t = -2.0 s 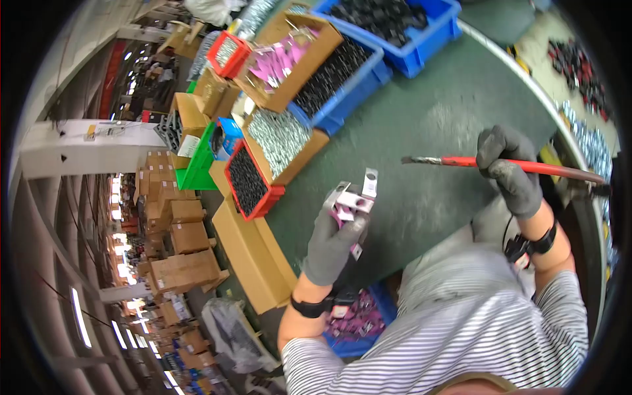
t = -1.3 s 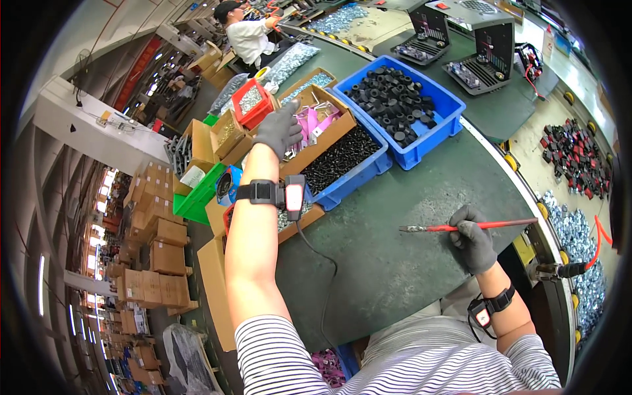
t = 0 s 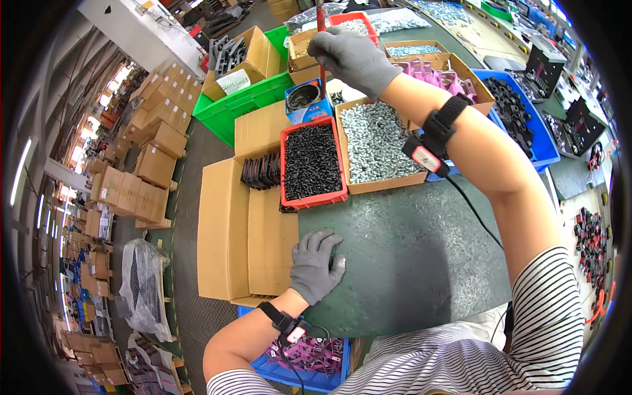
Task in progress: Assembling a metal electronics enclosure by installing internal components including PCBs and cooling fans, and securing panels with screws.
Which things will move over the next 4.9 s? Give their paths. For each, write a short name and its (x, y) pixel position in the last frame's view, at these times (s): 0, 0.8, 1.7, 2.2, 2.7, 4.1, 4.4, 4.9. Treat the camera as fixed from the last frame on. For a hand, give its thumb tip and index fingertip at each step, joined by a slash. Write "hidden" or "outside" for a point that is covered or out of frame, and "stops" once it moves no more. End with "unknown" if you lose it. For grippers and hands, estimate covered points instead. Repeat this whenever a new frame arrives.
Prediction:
red-handled brush: (322, 44) hidden hidden hidden hidden (320, 61) stops
green conveyor pallet: (571, 163) (571, 163) (571, 163) (571, 163) (571, 163) (515, 99) (509, 52) (509, 52)
left hand: (340, 260)/(337, 238) (333, 259)/(331, 237) (394, 231)/(383, 203) (539, 251)/(545, 239) (538, 265)/(548, 257) (551, 151)/(549, 140) (568, 194)/(570, 180) (497, 257)/(498, 237)
right hand: (320, 55)/(317, 48) (479, 211)/(470, 198) (566, 330)/(572, 321) (560, 341)/(567, 331) (568, 339)/(568, 334) (550, 356)/(555, 351) (552, 348)/(557, 345) (562, 337)/(563, 335)

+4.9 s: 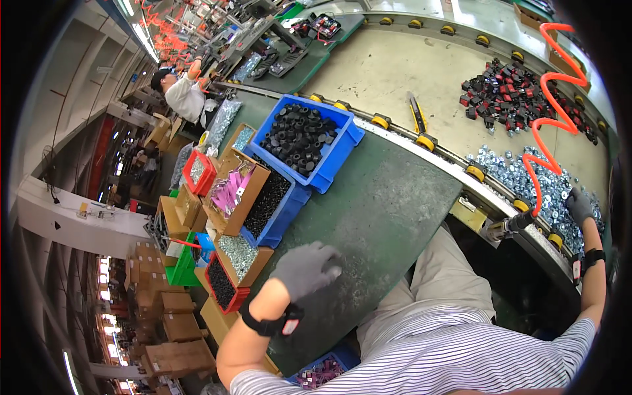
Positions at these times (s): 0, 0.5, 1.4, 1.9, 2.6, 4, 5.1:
green conveyor pallet: hidden hidden hidden hidden (582, 191) (511, 132) (511, 132)
left hand: (337, 271)/(335, 253) (319, 265)/(315, 262) (316, 266)/(307, 261) (321, 266)/(310, 257) (322, 266)/(314, 261) (233, 189)/(228, 195) (222, 154)/(218, 155)
right hand: (570, 197)/(571, 192) (584, 211)/(580, 206) (609, 214)/(610, 211) (600, 221)/(602, 217) (586, 181)/(583, 175) (547, 162)/(548, 151) (579, 185)/(574, 176)

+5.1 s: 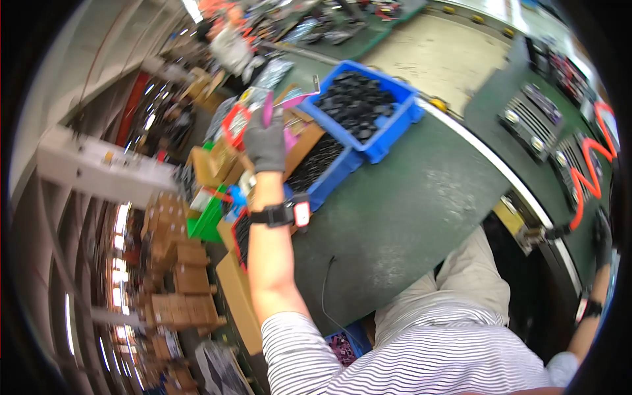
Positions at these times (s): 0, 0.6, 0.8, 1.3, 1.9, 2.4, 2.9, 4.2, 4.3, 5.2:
pink strap with metal ends: (294, 99) (536, 132) (536, 131) (534, 135) (535, 139) (536, 128) (537, 118) stops
pink strap with metal ends: (268, 109) (531, 112) (540, 115) (546, 113) (546, 111) (531, 89) (541, 166) (586, 172) stops
left hand: (279, 105)/(272, 106) (533, 120)/(522, 109) (532, 120)/(523, 110) (536, 116)/(529, 105) (540, 114)/(532, 107) (532, 101)/(520, 92) (538, 155)/(539, 137) (585, 176)/(585, 167) stops
right hand: (605, 221)/(602, 210) (572, 179)/(569, 168) (557, 162)/(552, 149) (540, 147)/(535, 139) (543, 135)/(544, 129) (535, 132)/(537, 129) (591, 156)/(586, 148) (581, 201)/(578, 191) (578, 203)/(580, 192) (576, 206)/(578, 191)

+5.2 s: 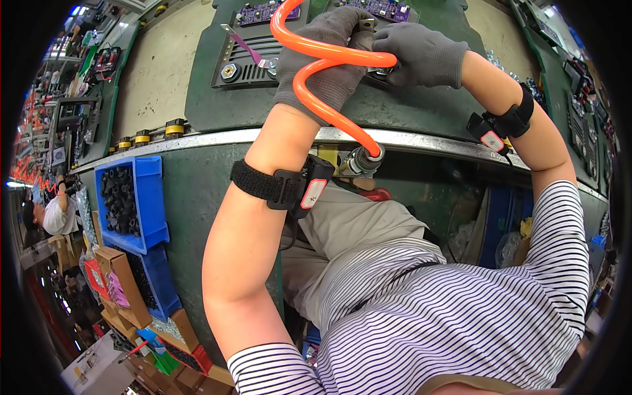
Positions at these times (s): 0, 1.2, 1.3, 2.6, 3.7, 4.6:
pink strap with metal ends: (248, 48) (248, 48) (248, 48) (253, 48) (260, 62) (220, 63)
pink strap with metal ends: (366, 27) hidden hidden hidden hidden (194, 49)
left hand: (372, 38)/(367, 27) (371, 34)/(364, 30) (368, 32)/(361, 29) (246, 23)/(249, 31) (253, 41)/(240, 56) (204, 40)/(203, 50)
right hand: (394, 74)/(384, 56) (400, 63)/(383, 46) (397, 62)/(381, 44) (276, 62)/(271, 52) (291, 65)/(275, 63) (277, 32)/(266, 23)

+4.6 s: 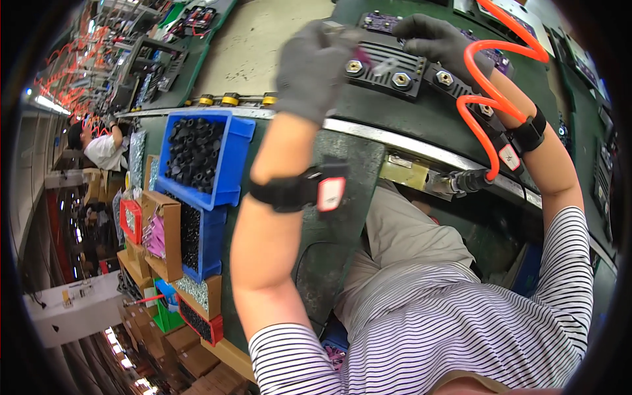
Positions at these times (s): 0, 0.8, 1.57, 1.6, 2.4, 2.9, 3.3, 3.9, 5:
black vented panel with purple circuit board: (385, 56) (385, 56) (385, 56) (385, 56) (385, 56) (438, 54) (499, 79) hidden hidden
black vented panel with purple circuit board: (472, 84) (472, 84) (477, 76) (476, 75) (490, 67) (494, 66) (539, 95) hidden hidden
pink strap with metal ends: (363, 57) (273, 203) stops
pink strap with metal ends: (341, 35) (246, 218) hidden hidden hidden hidden hidden hidden hidden
left hand: (357, 32)/(345, 39) (250, 190)/(230, 183) (327, 59)/(333, 54) (325, 59)/(331, 55) (394, 92)/(399, 95) (412, 119)/(423, 93) (457, 99)/(462, 90) (426, 94)/(429, 91) (421, 94)/(420, 88)
right hand: (408, 48)/(396, 36) (411, 93)/(392, 72) (482, 103)/(483, 103) (482, 102)/(481, 101) (483, 98)/(469, 92) (501, 92)/(487, 91) (540, 125)/(530, 115) unknown

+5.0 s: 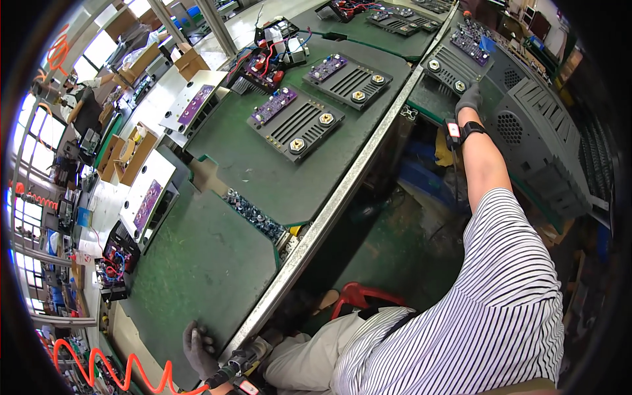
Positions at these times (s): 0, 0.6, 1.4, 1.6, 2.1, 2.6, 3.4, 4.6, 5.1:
black vented panel with purple circuit board: (459, 58) (439, 96) (462, 71) (461, 78) (461, 78) (461, 78) hidden hidden hidden
black vented panel with purple circuit board: (295, 122) (295, 122) (295, 122) (295, 122) (299, 120) (263, 183) (179, 333) (170, 349) (170, 349)
black vented panel with purple circuit board: (348, 81) (348, 81) (348, 81) (348, 81) (342, 78) (299, 134) (177, 307) (166, 356) (166, 356)
left hand: (193, 330)/(193, 322) (195, 331)/(194, 321) (199, 333)/(198, 326) (202, 334)/(199, 325) (201, 333)/(199, 325) (205, 330)/(203, 321) outside outside outside
right hand: (472, 78)/(469, 84) (446, 104)/(443, 100) (455, 74)/(451, 72) (426, 67)/(423, 62) (315, 96)/(320, 77) (275, 153)/(278, 148) (185, 328)/(177, 319) (201, 394)/(198, 394) (168, 311)/(160, 311)

